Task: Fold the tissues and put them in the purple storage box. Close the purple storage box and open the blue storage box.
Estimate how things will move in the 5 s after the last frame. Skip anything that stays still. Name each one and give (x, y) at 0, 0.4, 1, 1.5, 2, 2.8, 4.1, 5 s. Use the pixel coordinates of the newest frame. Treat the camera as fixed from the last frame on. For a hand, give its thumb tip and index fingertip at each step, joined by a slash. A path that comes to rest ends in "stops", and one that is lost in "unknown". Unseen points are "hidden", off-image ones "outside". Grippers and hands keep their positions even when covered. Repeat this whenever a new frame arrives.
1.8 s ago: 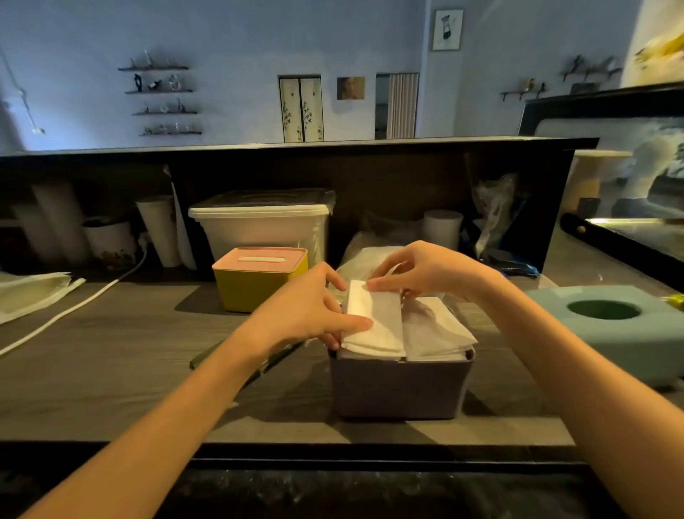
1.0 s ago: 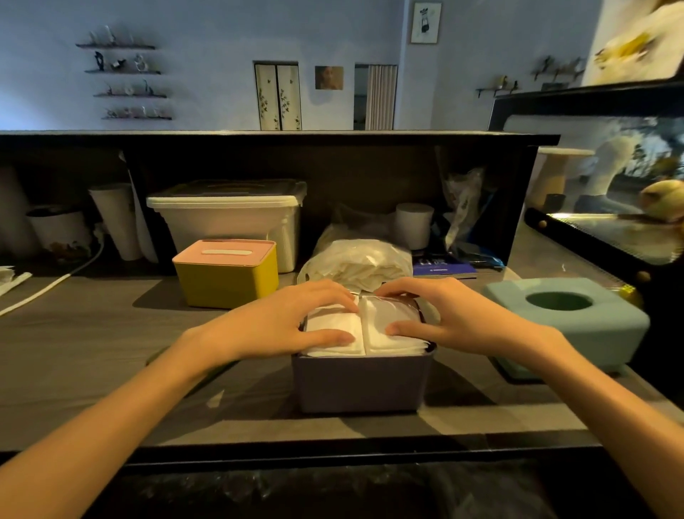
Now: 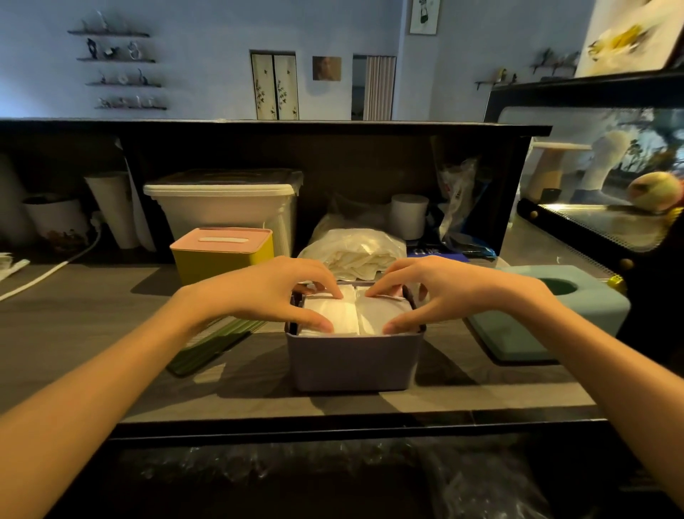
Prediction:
purple storage box: (355, 354) (355, 354) (355, 354) (355, 354) (355, 354) (355, 354) (356, 363) (227, 319)
dark green slotted lid: (214, 345) (205, 338) (224, 274) (314, 218) (359, 297) (352, 303) (354, 313) (225, 281)
left hand: (336, 324)/(346, 297) (260, 317)/(258, 302) (243, 281)/(231, 216) (314, 235)/(291, 178) (363, 268)/(350, 256) (360, 286)/(345, 271) (348, 296)/(341, 279) (203, 264)/(194, 236)
right hand: (383, 326)/(363, 291) (371, 281)/(360, 256) (369, 248)/(365, 225) (337, 266)/(336, 193) (388, 333)/(358, 253) (367, 293)/(363, 264) (372, 293)/(356, 273) (250, 265)/(257, 237)

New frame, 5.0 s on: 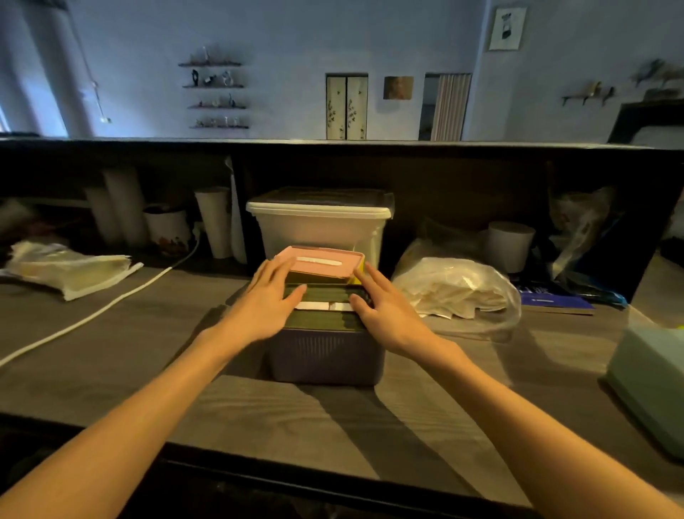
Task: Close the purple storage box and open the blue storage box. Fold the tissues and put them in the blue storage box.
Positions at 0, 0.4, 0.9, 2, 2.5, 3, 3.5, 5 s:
purple storage box: (325, 349) (305, 326) stops
dark green slotted lid: (324, 307) (306, 289) stops
blue storage box with oval hole: (654, 385) (654, 385) (654, 385) (468, 341) (476, 382) (489, 378) (503, 372) (503, 372)
blue tray-shaped lid: hidden hidden hidden (531, 330) (523, 352) (614, 297) (607, 364) (637, 355)
left hand: (301, 286)/(293, 256) (275, 264)/(268, 257) (441, 278)/(423, 257) (494, 396)/(442, 290) (450, 399)/(434, 313) (471, 402)/(432, 311) (435, 290)/(438, 299) (420, 273)/(414, 252)
right hand: (350, 293)/(355, 263) (324, 270)/(339, 253) (514, 297)/(529, 289) (583, 340)/(556, 350) (456, 382)/(438, 296) (565, 249)/(553, 262) (594, 315)/(592, 327) (453, 309)/(448, 278)

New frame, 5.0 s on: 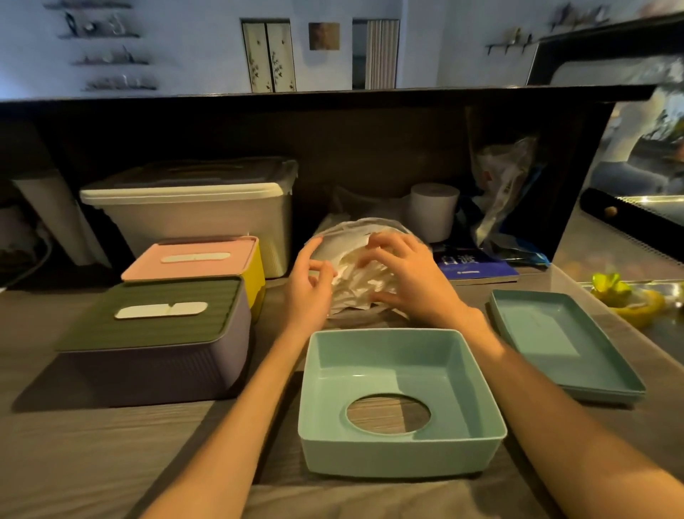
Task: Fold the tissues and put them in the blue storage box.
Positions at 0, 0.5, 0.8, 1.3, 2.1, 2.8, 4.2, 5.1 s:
folded white tissue stack: hidden hidden hidden hidden (376, 271) (327, 288) (330, 284) (361, 291)
left hand: (325, 262)/(318, 235) (355, 270)/(371, 297) (368, 286)/(402, 332) (350, 270)/(378, 306) (322, 250)/(349, 270) (350, 272)/(361, 268) (355, 276)/(355, 264) (352, 271)/(338, 263)
right hand: (371, 298)/(362, 263) (377, 278)/(372, 268) (382, 271)/(375, 262) (385, 287)/(380, 271) (397, 253)/(392, 243) (401, 297)/(388, 285) (404, 251)/(398, 258) (378, 298)/(377, 262)

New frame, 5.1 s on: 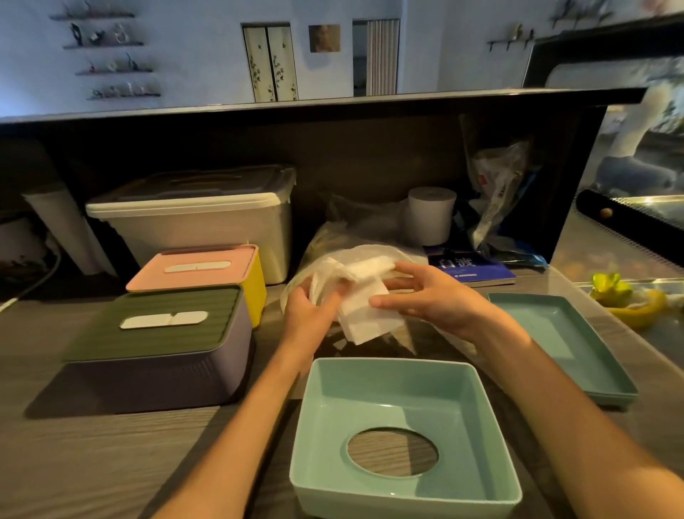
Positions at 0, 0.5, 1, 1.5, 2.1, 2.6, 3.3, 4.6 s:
folded white tissue stack: (357, 297) (360, 295) (362, 299) (350, 302) (343, 297) (357, 311) stops
left hand: (348, 277)/(335, 270) (345, 274)/(355, 274) (329, 275)/(365, 284) (324, 266)/(374, 278) (319, 264)/(353, 276) (376, 295)/(394, 314) (339, 278)/(377, 296) (354, 274)/(388, 305)
right hand: (373, 304)/(373, 268) (372, 273)/(376, 259) (366, 278)/(364, 262) (361, 332)/(373, 292) (387, 271)/(376, 259) (375, 268)/(375, 253) (402, 235)/(389, 235) (364, 289)/(367, 271)

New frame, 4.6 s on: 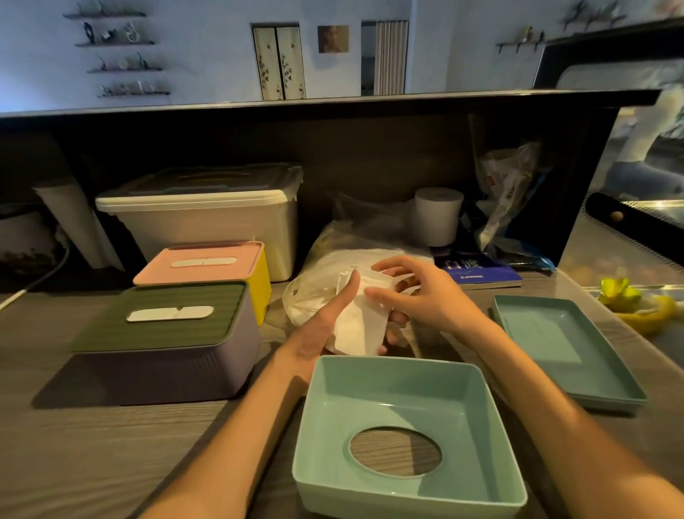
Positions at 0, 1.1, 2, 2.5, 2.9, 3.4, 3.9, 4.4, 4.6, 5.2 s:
folded white tissue stack: (360, 312) (374, 314) (370, 312) (369, 302) (365, 276) (362, 289) (368, 312) (367, 310) (369, 308) (371, 342)
left hand: (360, 272)/(393, 305) (361, 279)/(363, 289) (372, 305)/(362, 293) (379, 309)/(358, 302) (384, 282)/(389, 263) (388, 313)/(403, 271) (325, 251)/(388, 264) (331, 256)/(397, 271) (333, 255)/(392, 266) (378, 261)/(417, 295)
right hand: (369, 288)/(373, 270) (386, 322)/(383, 284) (393, 323)/(383, 283) (395, 293)/(398, 268) (384, 227)/(383, 225) (444, 122)/(448, 115) (378, 236)/(381, 232) (404, 217)/(397, 209) (412, 221)/(387, 215) (384, 276)/(389, 275)

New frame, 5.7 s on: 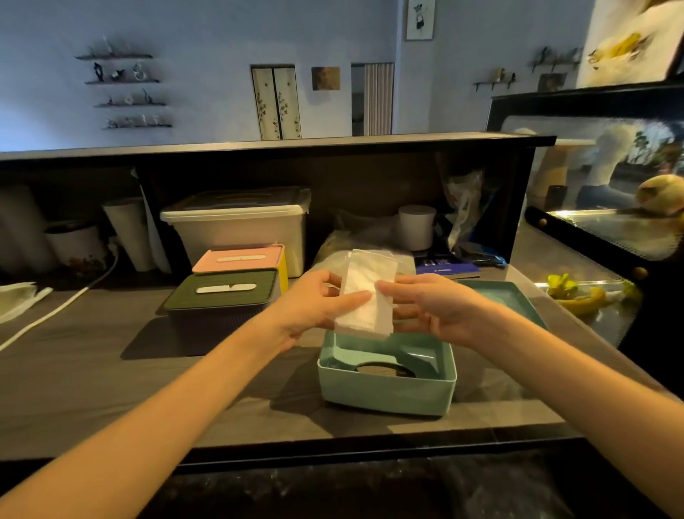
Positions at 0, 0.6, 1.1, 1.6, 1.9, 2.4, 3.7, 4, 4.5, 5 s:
folded white tissue stack: (367, 293) (356, 353) (357, 361) stops
loose bunch of white tissues: hidden hidden hidden (350, 294) (350, 291) (355, 274) (360, 281) (364, 284) (353, 295) (366, 286)
left hand: (370, 292)/(359, 283) (335, 339)/(326, 333) (332, 293)/(327, 297) (342, 295)/(344, 288) (338, 288)/(342, 282) (338, 274)/(339, 267) (362, 279)/(367, 280) (363, 281)/(369, 278) (358, 286)/(357, 280) (370, 287)/(368, 281)
right hand: (375, 287)/(368, 295) (362, 348)/(372, 357) (386, 279)/(386, 285) (367, 297)/(361, 287) (357, 297)/(356, 284) (375, 269)/(373, 267) (385, 248)/(381, 248) (396, 240)/(390, 248) (412, 227)/(403, 231) (377, 261)/(378, 265)

